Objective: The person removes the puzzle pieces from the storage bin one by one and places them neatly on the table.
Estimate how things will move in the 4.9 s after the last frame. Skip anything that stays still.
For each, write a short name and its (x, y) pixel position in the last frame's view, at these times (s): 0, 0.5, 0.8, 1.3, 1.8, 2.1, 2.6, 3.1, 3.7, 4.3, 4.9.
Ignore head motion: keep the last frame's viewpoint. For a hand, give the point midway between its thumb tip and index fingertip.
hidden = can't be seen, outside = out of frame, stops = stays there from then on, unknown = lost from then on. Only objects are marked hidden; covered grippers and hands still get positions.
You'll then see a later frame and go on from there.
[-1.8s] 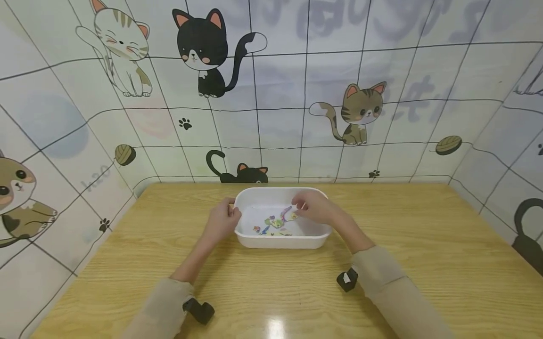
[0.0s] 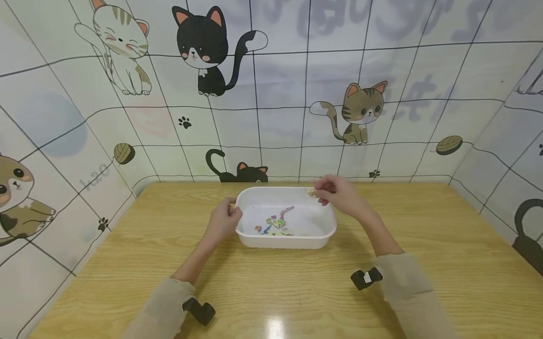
small pale yellow puzzle piece: (313, 193) (336, 191) (343, 200) (344, 204) stops
right hand: (319, 193) (345, 191) (352, 200) (354, 205) (357, 200) (349, 191) (325, 191) (300, 204) (286, 213) (285, 223) (286, 224)

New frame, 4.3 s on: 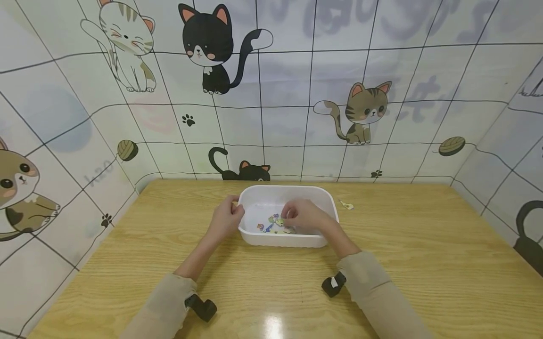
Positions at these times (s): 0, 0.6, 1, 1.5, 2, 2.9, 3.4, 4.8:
small green puzzle piece: (283, 221) (283, 221) (287, 213) (306, 198) (330, 194) (360, 201) (361, 205) hidden
right hand: (287, 222) (289, 223) (294, 213) (311, 199) (337, 196) (367, 202) (367, 207) (342, 191)

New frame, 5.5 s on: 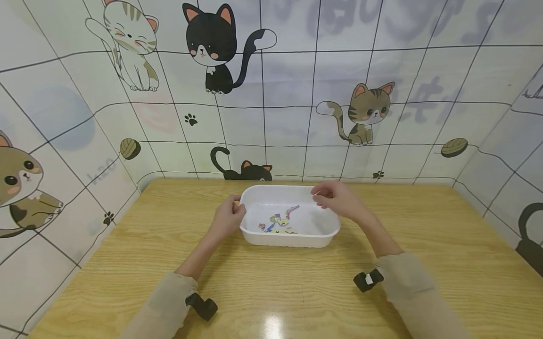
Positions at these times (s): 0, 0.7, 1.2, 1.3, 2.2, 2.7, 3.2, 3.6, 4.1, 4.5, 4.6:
long curved pink-purple puzzle piece: (291, 209) (291, 209) (291, 209) (291, 209) (287, 213) (290, 204) (305, 195) (322, 188) (352, 186) (371, 190) (374, 196)
right hand: (317, 197) (301, 202) (301, 207) (301, 208) (300, 216) (302, 210) (316, 203) (333, 196) (362, 196) (381, 200) (384, 205)

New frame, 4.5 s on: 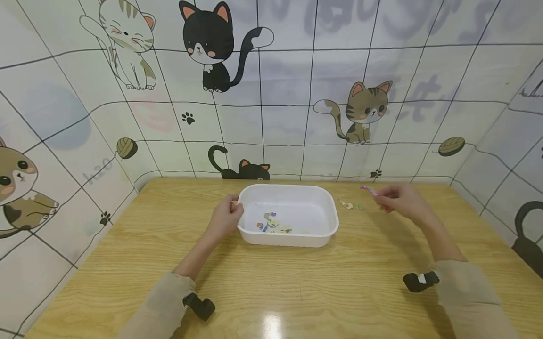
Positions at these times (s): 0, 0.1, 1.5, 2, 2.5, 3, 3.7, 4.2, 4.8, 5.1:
long curved pink-purple puzzle piece: (369, 189) (371, 194) (366, 207) stops
right hand: (379, 199) (381, 204) (380, 209) (375, 198) (351, 192) (318, 199) (292, 221) (289, 228) (291, 224) (291, 220)

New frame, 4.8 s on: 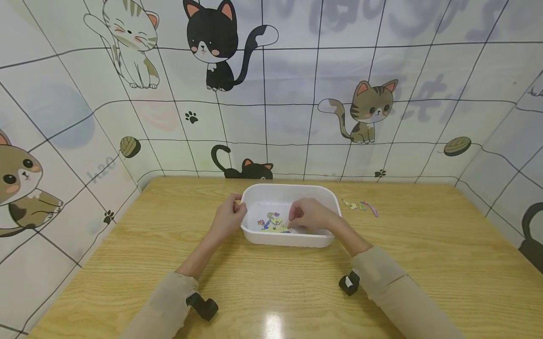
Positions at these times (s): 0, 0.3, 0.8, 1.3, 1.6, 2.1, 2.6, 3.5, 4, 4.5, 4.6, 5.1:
small pink puzzle piece: (288, 225) (288, 223) (289, 216) (298, 208) (305, 203) (329, 196) (356, 194) (383, 206) stops
right hand: (294, 224) (295, 220) (297, 213) (306, 208) (315, 204) (337, 198) (364, 197) (390, 205) (391, 209) (393, 204) (392, 202) (369, 195)

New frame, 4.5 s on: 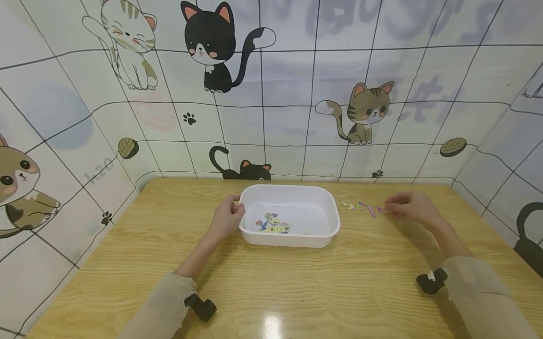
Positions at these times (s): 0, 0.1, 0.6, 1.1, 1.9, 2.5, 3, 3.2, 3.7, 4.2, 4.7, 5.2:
large yellow and blue puzzle piece: (274, 227) (274, 227) (274, 227) (274, 227) (274, 227) (274, 227) (276, 221) (276, 220) (274, 219) (273, 219) (279, 212) (294, 197)
right hand: (390, 205) (389, 202) (366, 196) (333, 199) (299, 217) (294, 227) (296, 228) (296, 227) (294, 224) (295, 223) (297, 206) (314, 194)

